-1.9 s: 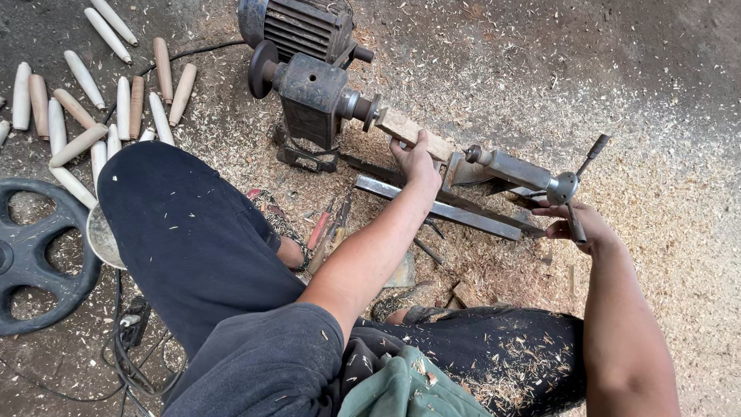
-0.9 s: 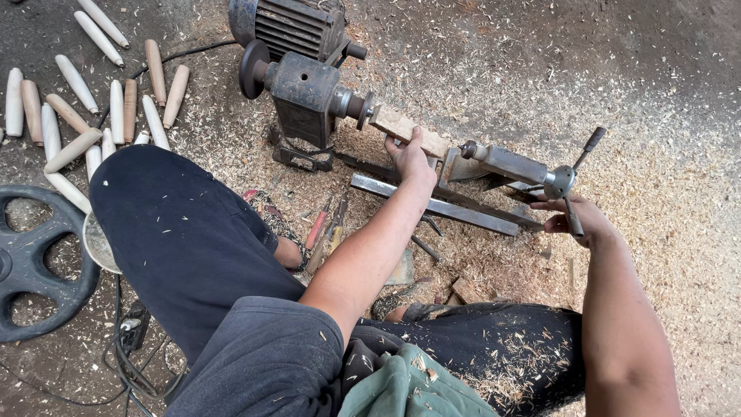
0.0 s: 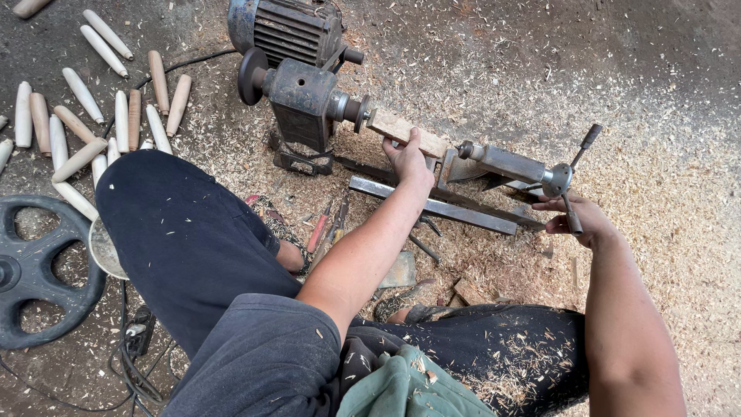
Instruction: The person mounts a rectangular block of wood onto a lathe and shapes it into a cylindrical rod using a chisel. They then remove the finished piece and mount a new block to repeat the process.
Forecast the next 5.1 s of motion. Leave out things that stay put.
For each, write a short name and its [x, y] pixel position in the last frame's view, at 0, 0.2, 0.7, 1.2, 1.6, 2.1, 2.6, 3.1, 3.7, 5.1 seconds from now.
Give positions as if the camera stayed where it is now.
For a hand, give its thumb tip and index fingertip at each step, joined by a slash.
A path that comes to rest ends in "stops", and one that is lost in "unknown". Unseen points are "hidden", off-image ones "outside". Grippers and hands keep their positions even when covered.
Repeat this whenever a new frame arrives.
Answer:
tailstock handwheel with spokes: [557, 180] [554, 183] [553, 188] [551, 195] [556, 192] [554, 192] [551, 195] [557, 193] [556, 197] [548, 189]
left hand: [413, 131]/[387, 130] [413, 131]/[391, 131] [408, 134]/[391, 136] [407, 133]/[391, 133] [404, 134]/[385, 135] [405, 132]/[388, 133] [405, 131]/[387, 132] [402, 130]/[394, 138] [428, 153]/[426, 154] [516, 202]/[515, 170]
right hand: [549, 199]/[542, 199] [548, 200]/[541, 201] [610, 177]/[571, 171] [590, 178]/[557, 184] [598, 176]/[560, 178] [595, 180]/[565, 179] [610, 175]/[577, 176] [646, 178]/[620, 160] [634, 162]/[621, 149] [552, 192]/[516, 211]

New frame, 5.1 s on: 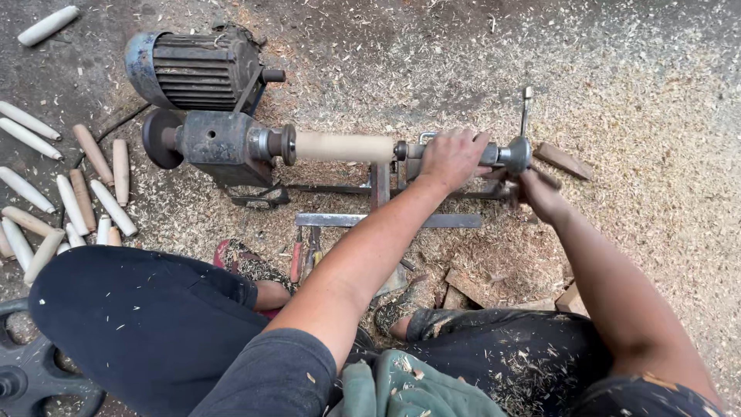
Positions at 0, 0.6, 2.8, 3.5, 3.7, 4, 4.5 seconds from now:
left hand: [487, 177]/[477, 143] [492, 180]/[480, 147] [502, 176]/[489, 147] [497, 176]/[488, 146] [494, 167]/[483, 145] [496, 183]/[487, 148] [493, 180]/[482, 145]
right hand: [522, 158]/[491, 185] [492, 103]/[492, 125] [570, 90]/[568, 90] [539, 179]/[524, 201] [561, 141]/[566, 146] [513, 71]/[512, 87] [517, 155]/[512, 179]

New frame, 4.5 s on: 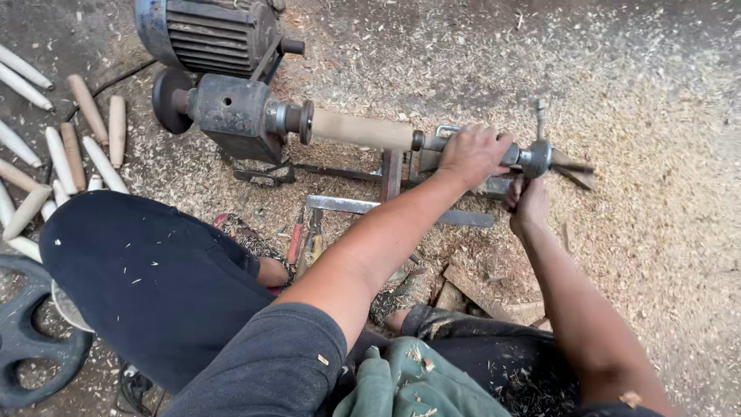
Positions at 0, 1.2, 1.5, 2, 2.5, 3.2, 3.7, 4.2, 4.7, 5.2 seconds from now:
tailstock handwheel with spokes: [536, 159] [545, 157] [537, 190] [553, 196] stops
metal tool rest bar: [401, 211] [401, 211] [401, 211] [423, 197] [415, 175] [415, 184] stops
flat chisel: hidden hidden hidden hidden hidden hidden hidden [359, 262] [381, 245] [374, 233]
left hand: [508, 179]/[503, 142] [510, 180]/[502, 142] [485, 236]/[484, 214] [406, 209]/[392, 207] [409, 190]/[393, 195] [413, 202]/[389, 206] [366, 197]/[349, 174] [316, 214]/[314, 228] [385, 204]/[395, 220] [378, 189]/[389, 206]
right hand: [533, 158]/[526, 181] [534, 179]/[529, 197] [521, 228]/[531, 244] [399, 240]/[416, 241] [399, 224]/[415, 227] [398, 213]/[406, 214] [366, 249]/[371, 239] [343, 269]/[354, 255] [393, 215]/[376, 236] [386, 203]/[369, 220]

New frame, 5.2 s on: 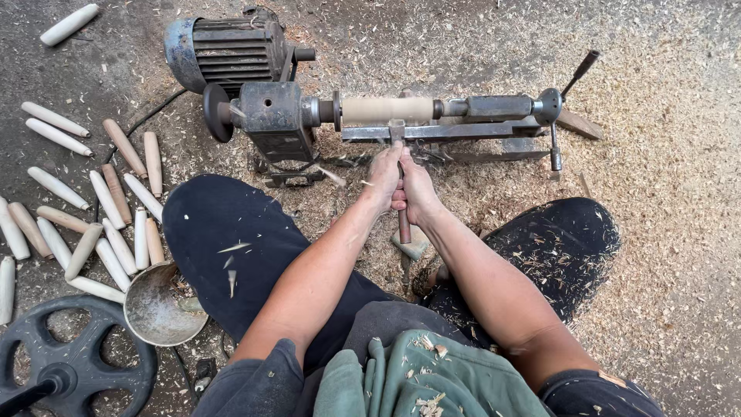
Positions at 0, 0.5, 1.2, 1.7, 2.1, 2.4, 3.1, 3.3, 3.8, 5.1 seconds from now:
flat chisel: [401, 181] [368, 180] [359, 178] [385, 179] [404, 182] [416, 183] [425, 180] [419, 179] [413, 181] [423, 179]
left hand: [397, 139]/[408, 155] [362, 139]/[373, 153] [357, 134]/[365, 148] [380, 137]/[391, 151] [401, 141]/[410, 158] [407, 140]/[419, 160] [419, 146]/[429, 167] [413, 149]/[423, 169] [406, 144]/[417, 165] [417, 148]/[421, 164]
right hand: [406, 149]/[395, 168] [372, 149]/[362, 167] [361, 147]/[349, 164] [390, 146]/[377, 167] [411, 150]/[401, 173] [422, 170]/[413, 165] [429, 169]/[422, 182] [424, 171]/[414, 178] [420, 172]/[410, 177] [428, 168]/[422, 179]

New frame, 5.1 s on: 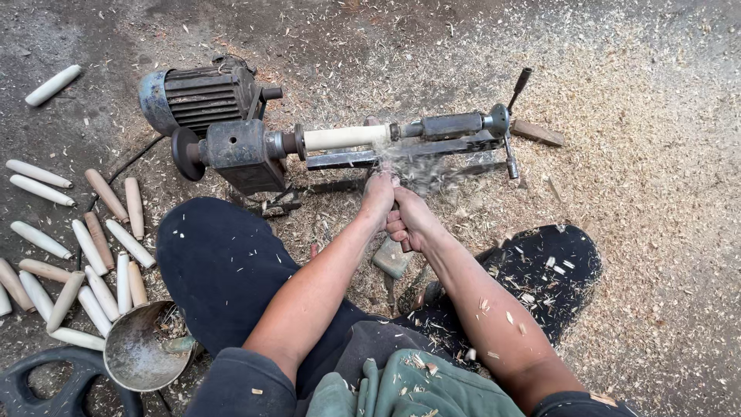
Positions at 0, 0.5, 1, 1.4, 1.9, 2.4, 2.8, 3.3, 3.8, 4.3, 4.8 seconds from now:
flat chisel: [394, 198] [370, 200] [386, 199] [398, 199] [404, 196] [405, 194] [377, 199] [356, 203] [381, 200] [409, 195] [412, 195]
left hand: [386, 169]/[393, 184] [362, 166]/[376, 188] [381, 166]/[392, 187] [392, 164]/[401, 185] [394, 162]/[406, 180] [394, 161]/[406, 179] [370, 166]/[381, 184] [357, 171]/[343, 156] [381, 174]/[388, 186] [399, 164]/[411, 184] [401, 163]/[411, 185]
right hand: [394, 188]/[389, 198] [372, 190]/[364, 200] [390, 187]/[384, 197] [400, 184]/[390, 198] [406, 180]/[403, 202] [403, 177]/[404, 201] [378, 186]/[373, 205] [356, 198]/[347, 210] [379, 187]/[370, 202] [412, 181]/[413, 204] [410, 182]/[412, 206]

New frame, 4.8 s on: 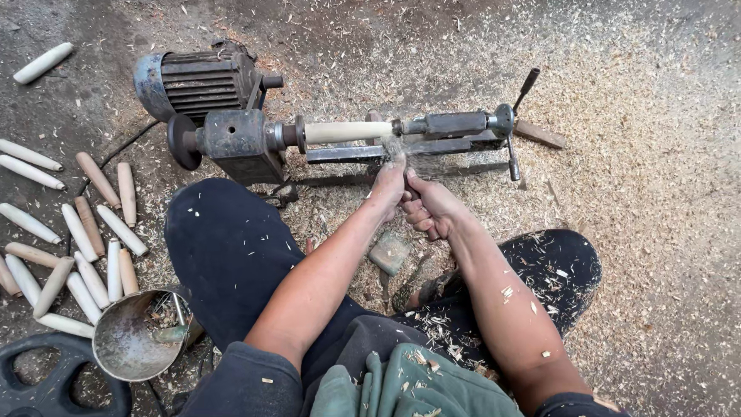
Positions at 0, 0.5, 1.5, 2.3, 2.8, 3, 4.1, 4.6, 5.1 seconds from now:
flat chisel: [411, 188] [390, 194] [353, 202] [336, 203] [323, 203] [325, 200] [361, 197] [389, 193] [418, 190]
left hand: [400, 156]/[410, 178] [388, 167]/[394, 182] [348, 169]/[364, 189] [336, 166]/[345, 183] [330, 164]/[341, 183] [331, 164]/[342, 181] [366, 173]/[371, 175] [387, 160]/[395, 183] [405, 156]/[416, 176]
right hand: [410, 174]/[411, 199] [389, 177]/[388, 203] [348, 188]/[343, 207] [335, 189]/[326, 203] [321, 189]/[312, 205] [327, 196]/[318, 210] [361, 196]/[355, 202] [391, 180]/[388, 201] [416, 175]/[419, 197]

